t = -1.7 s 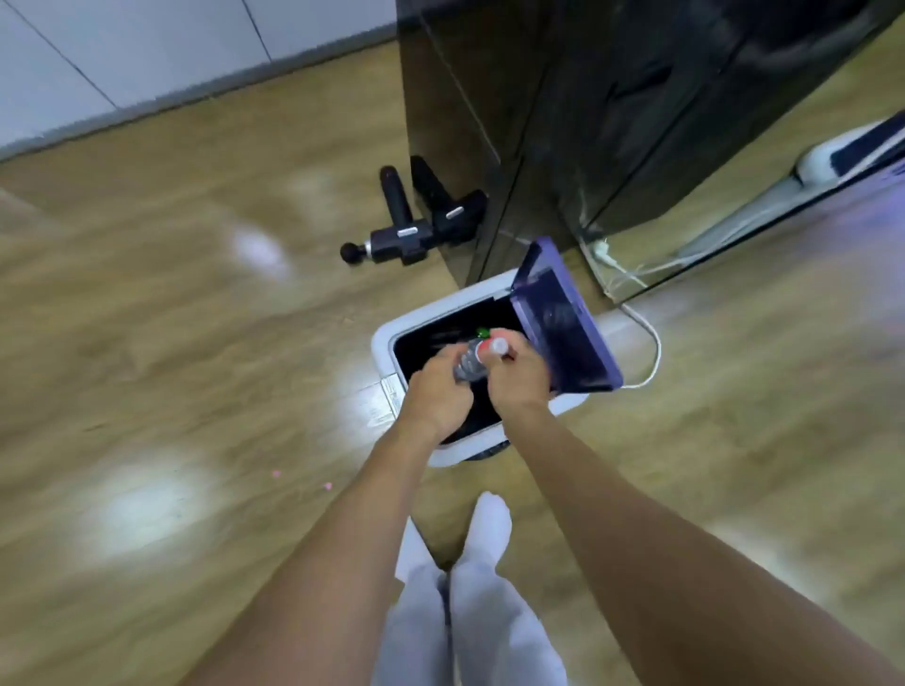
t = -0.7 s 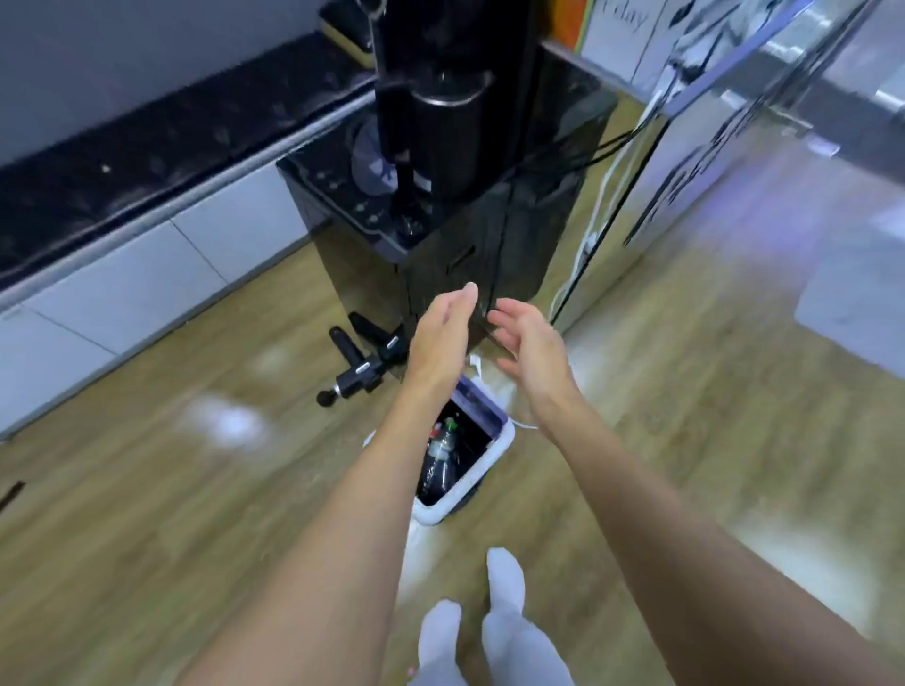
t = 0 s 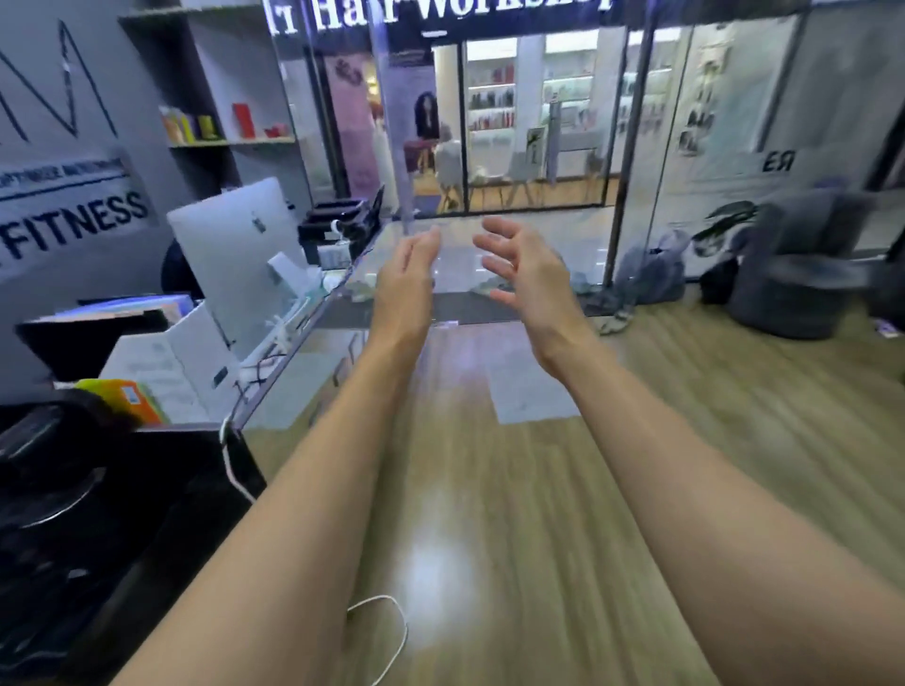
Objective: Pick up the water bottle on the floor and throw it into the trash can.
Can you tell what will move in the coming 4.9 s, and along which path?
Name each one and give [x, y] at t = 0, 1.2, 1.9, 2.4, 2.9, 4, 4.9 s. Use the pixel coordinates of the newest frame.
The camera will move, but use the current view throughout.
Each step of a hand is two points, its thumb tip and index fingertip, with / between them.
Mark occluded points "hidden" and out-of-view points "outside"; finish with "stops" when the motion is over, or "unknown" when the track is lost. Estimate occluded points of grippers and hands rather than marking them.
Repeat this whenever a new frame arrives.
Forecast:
left hand: [438, 231]/[455, 245] outside outside outside outside outside outside
right hand: [512, 234]/[482, 220] outside outside outside outside outside outside

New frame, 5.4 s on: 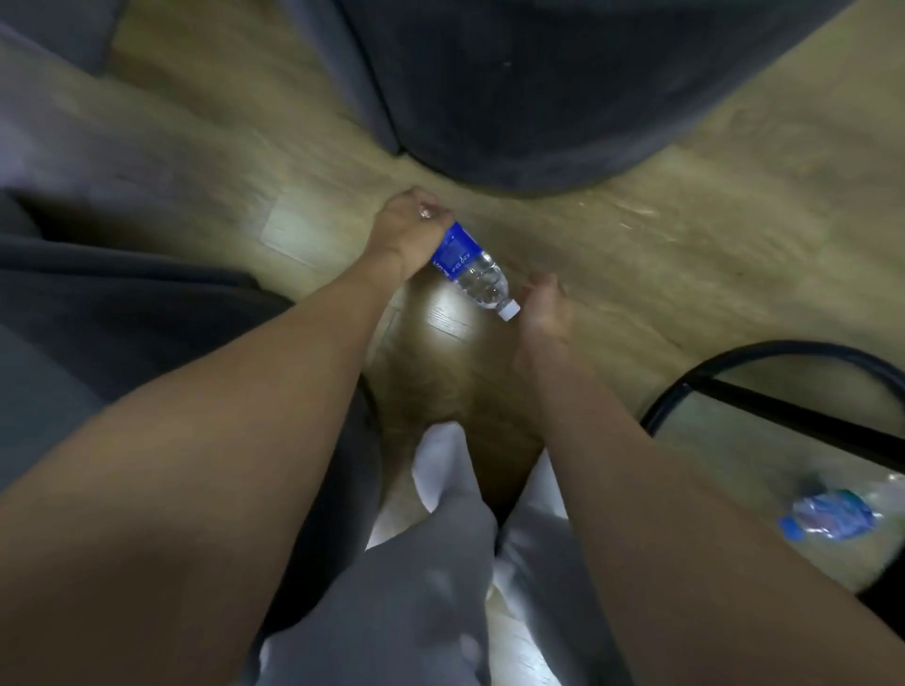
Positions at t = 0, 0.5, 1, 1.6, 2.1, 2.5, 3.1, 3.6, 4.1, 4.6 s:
clear Pocari Sweat bottle with blue label: [467, 265] [467, 284] [776, 11] hidden hidden hidden hidden hidden hidden hidden
left hand: [451, 209]/[445, 206] [447, 237]/[423, 247] unknown
right hand: [535, 283]/[516, 280] [535, 296]/[531, 300] unknown

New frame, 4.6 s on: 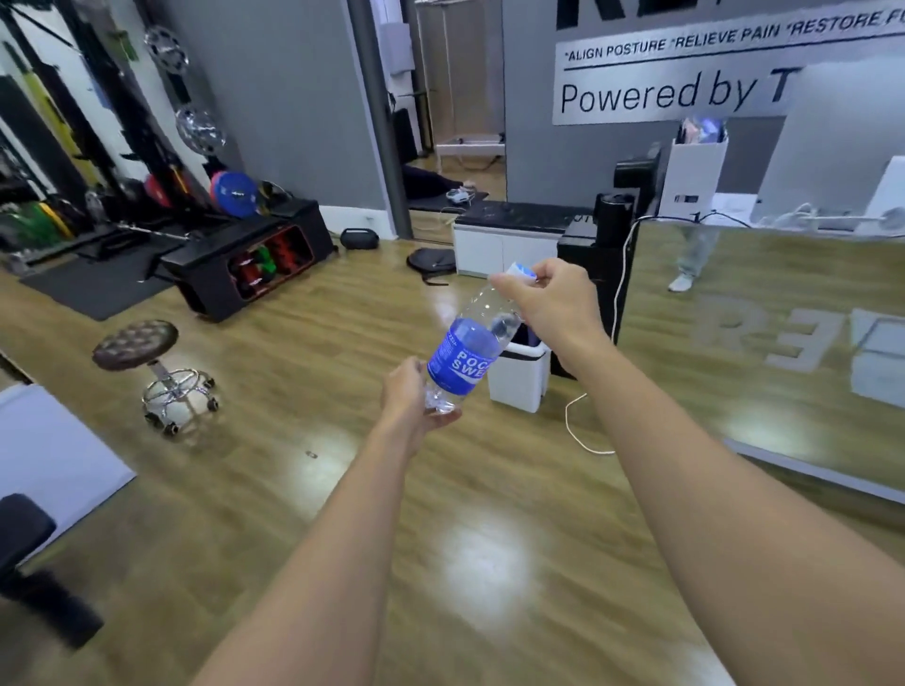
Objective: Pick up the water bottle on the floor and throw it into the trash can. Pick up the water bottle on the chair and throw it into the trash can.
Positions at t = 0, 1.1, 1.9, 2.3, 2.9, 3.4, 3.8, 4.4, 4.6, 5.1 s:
clear Pocari Sweat bottle with blue label: [474, 342] [489, 242] [516, 317] [517, 328] [491, 262] hidden hidden hidden hidden hidden
left hand: [424, 369]/[436, 371] [475, 250]/[483, 248] [516, 306]/[520, 306] [514, 315]/[519, 320] [525, 242]/[529, 246] [553, 212]/[559, 216] [520, 235]/[519, 244] [485, 522]/[461, 555] outside unknown
right hand: [491, 268]/[516, 288] [491, 222]/[499, 225] [518, 320]/[522, 326] [521, 334]/[530, 337] [528, 252]/[527, 251] [548, 212]/[546, 210] [483, 254]/[494, 256] [357, 543]/[391, 562] outside unknown

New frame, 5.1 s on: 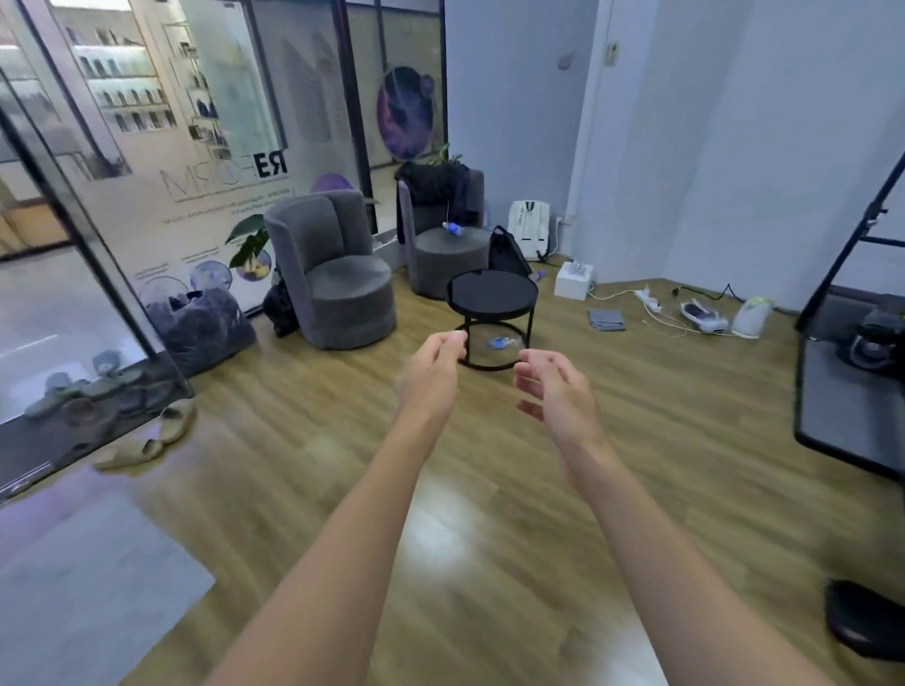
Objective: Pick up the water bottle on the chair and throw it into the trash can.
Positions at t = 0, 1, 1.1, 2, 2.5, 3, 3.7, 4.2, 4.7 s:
clear Pocari Sweat bottle with blue label: [452, 228] [452, 228] [452, 228] [452, 228] [452, 228] [452, 228] [452, 228] [452, 229] [448, 207]
left hand: [459, 332]/[477, 342] [538, 216]/[541, 223] [541, 215]/[545, 219] [578, 184]/[581, 184] [563, 168]/[566, 169] [520, 162]/[521, 165] [466, 191]/[467, 193] [459, 227]/[454, 233] [456, 209]/[446, 212]
right hand: [534, 355]/[516, 356] [567, 225]/[560, 226] [565, 221]/[559, 221] [595, 181]/[592, 184] [576, 166]/[573, 170] [534, 154]/[531, 158] [470, 187]/[468, 188] [459, 227]/[458, 230] [445, 191]/[446, 196]

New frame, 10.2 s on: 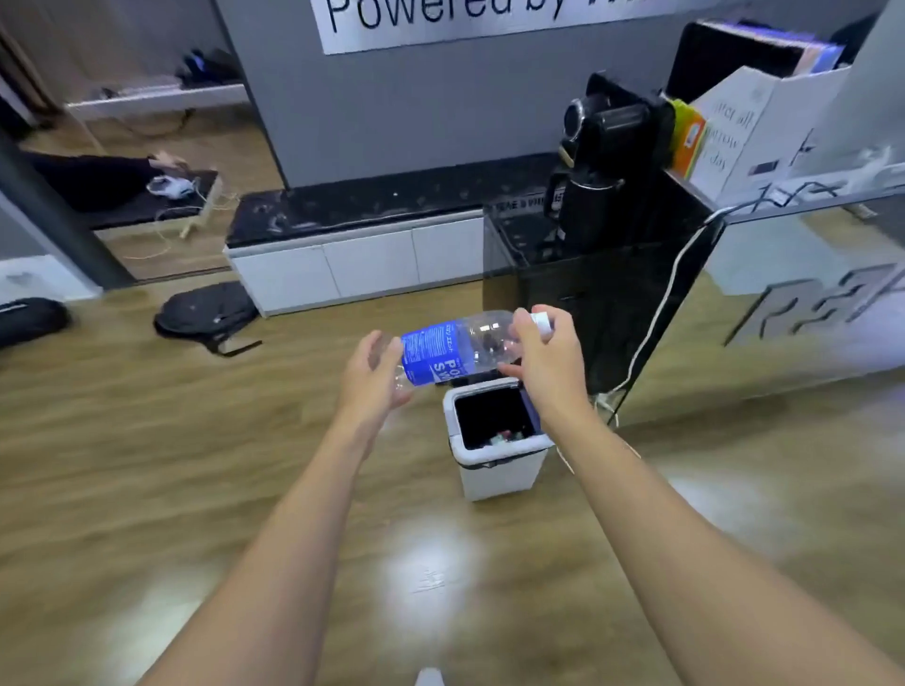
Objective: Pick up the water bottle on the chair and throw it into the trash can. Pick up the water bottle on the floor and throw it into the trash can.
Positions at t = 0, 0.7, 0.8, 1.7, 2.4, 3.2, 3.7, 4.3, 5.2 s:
clear Pocari Sweat bottle with blue label: [464, 347] [492, 359] [491, 374] [473, 370] hidden hidden hidden hidden hidden
left hand: [392, 341]/[378, 331] [482, 360]/[489, 365] [484, 370]/[492, 378] [500, 344]/[499, 351] [879, 52]/outside unknown
right hand: [518, 313]/[526, 310] [500, 362]/[509, 361] [496, 378]/[503, 377] [509, 355]/[504, 360] outside unknown

